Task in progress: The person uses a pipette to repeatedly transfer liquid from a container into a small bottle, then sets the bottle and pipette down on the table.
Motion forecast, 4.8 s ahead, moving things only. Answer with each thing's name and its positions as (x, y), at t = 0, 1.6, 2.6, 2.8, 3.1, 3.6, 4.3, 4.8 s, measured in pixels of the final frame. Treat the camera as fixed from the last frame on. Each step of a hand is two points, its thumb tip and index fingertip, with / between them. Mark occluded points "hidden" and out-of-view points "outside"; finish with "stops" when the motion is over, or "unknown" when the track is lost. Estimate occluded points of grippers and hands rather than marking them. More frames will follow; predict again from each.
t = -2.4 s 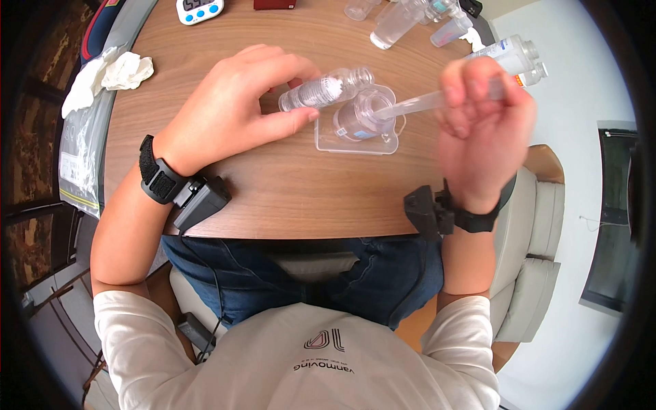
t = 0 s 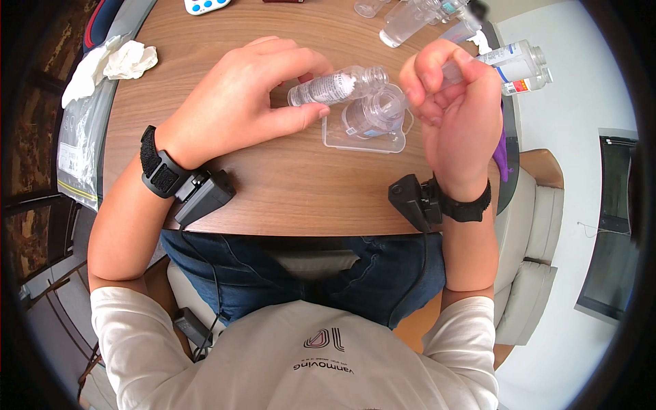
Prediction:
small clear plastic bottle: (336, 87) (336, 87) (336, 88) (336, 88) (335, 87) (335, 88) (340, 100) (344, 99)
translucent plastic pipette: (414, 91) (413, 91) (424, 93) (416, 91) (412, 92) (411, 91) (487, 107) (490, 113)
left hand: (317, 109)/(326, 74) (317, 109)/(326, 75) (317, 109)/(326, 74) (317, 109)/(326, 74) (317, 109)/(326, 74) (316, 109)/(325, 74) (320, 121)/(333, 86) (322, 120)/(332, 86)
right hand: (463, 51)/(427, 83) (484, 37)/(424, 83) (507, 38)/(438, 82) (494, 35)/(429, 83) (491, 34)/(423, 83) (465, 45)/(424, 82) (579, 134)/(560, 151) (583, 141)/(554, 148)

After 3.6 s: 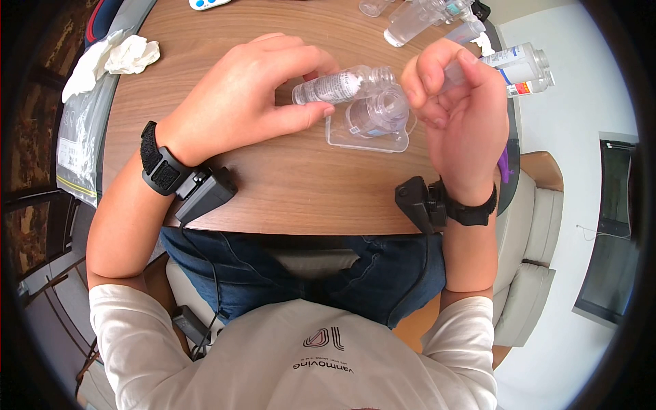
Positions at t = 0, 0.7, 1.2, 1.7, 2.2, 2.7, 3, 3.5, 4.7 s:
small clear plastic bottle: (341, 86) (345, 98) (350, 98) (343, 83) (344, 83) (340, 91) (344, 94) (343, 94) hidden
translucent plastic pipette: (418, 91) (492, 109) (496, 116) (455, 104) (441, 105) (494, 128) (499, 130) (505, 131) (503, 135)
left hand: (321, 107)/(331, 72) (325, 119)/(339, 84) (327, 119)/(338, 84) (324, 106)/(336, 73) (324, 110)/(330, 71) (320, 113)/(331, 79) stops
right hand: (472, 47)/(431, 83) (582, 139)/(563, 154) (586, 145)/(558, 152) (539, 101)/(485, 108) (487, 94)/(433, 101) (555, 137)/(519, 146) (570, 161)/(538, 159) (581, 177)/(545, 163) (572, 157)/(540, 160)

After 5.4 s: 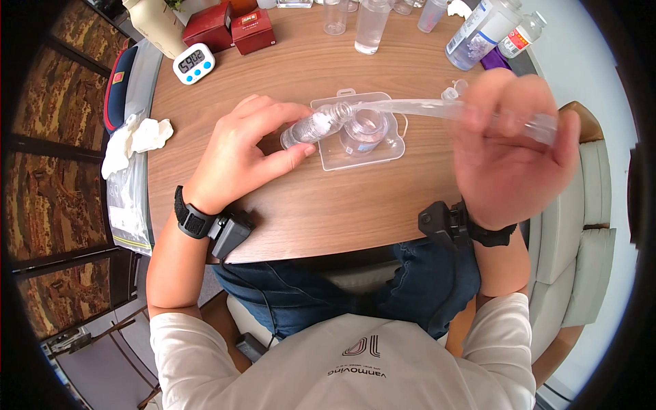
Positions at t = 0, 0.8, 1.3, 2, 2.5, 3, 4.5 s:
small clear plastic bottle: (319, 125) (312, 122) (264, 75) (253, 78) (296, 112) (310, 133) (309, 121)
translucent plastic pipette: (455, 110) (397, 109) (400, 104) (369, 131) (379, 110) (475, 115) (389, 115)
left hand: (306, 150)/(305, 116) (303, 147)/(302, 115) (275, 102)/(269, 71) (256, 95)/(261, 72) (285, 137)/(284, 107) (296, 153)/(300, 124) (299, 146)/(298, 114)
right hand: (572, 112)/(513, 132) (437, 66)/(387, 104) (441, 71)/(397, 93) (399, 84)/(356, 110) (411, 63)/(371, 102) (602, 120)/(555, 126) (445, 54)/(388, 92)

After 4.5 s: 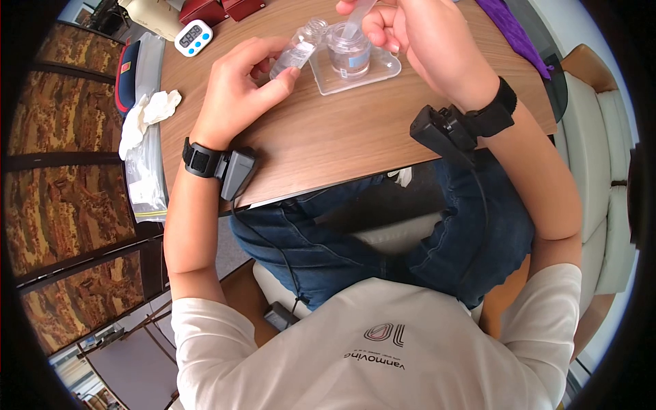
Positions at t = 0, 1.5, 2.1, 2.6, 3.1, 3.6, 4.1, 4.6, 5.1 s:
translucent plastic pipette: (359, 13) (360, 1) (364, 11) (365, 11) outside outside (379, 3) (363, 12) (364, 12)

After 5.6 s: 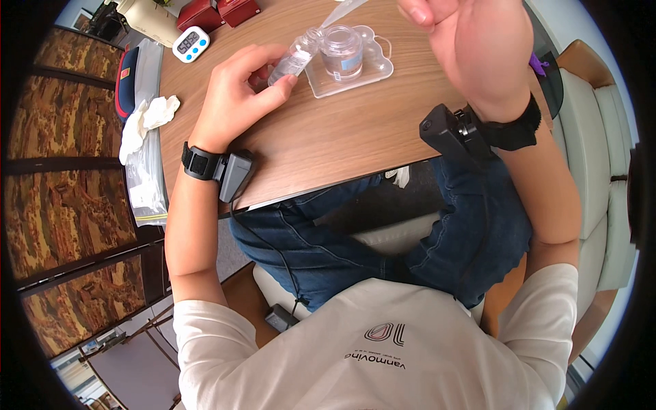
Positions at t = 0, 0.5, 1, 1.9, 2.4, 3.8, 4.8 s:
translucent plastic pipette: (352, 4) (351, 4) (351, 20) (351, 6) (350, 6) (354, 14) (354, 7)

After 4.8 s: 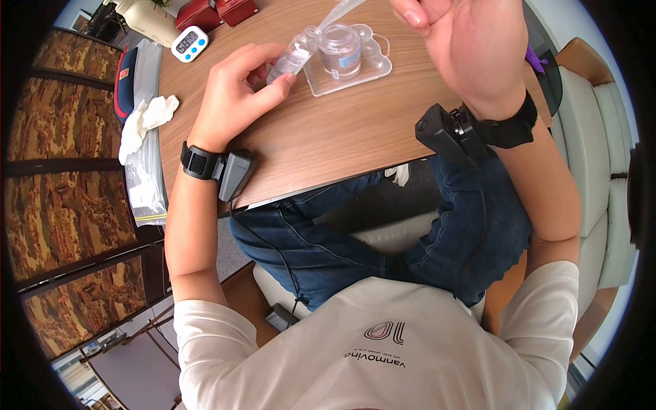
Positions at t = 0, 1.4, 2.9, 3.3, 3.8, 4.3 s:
translucent plastic pipette: (350, 4) (358, 2) (346, 18) (344, 18) (344, 2) (347, 1)

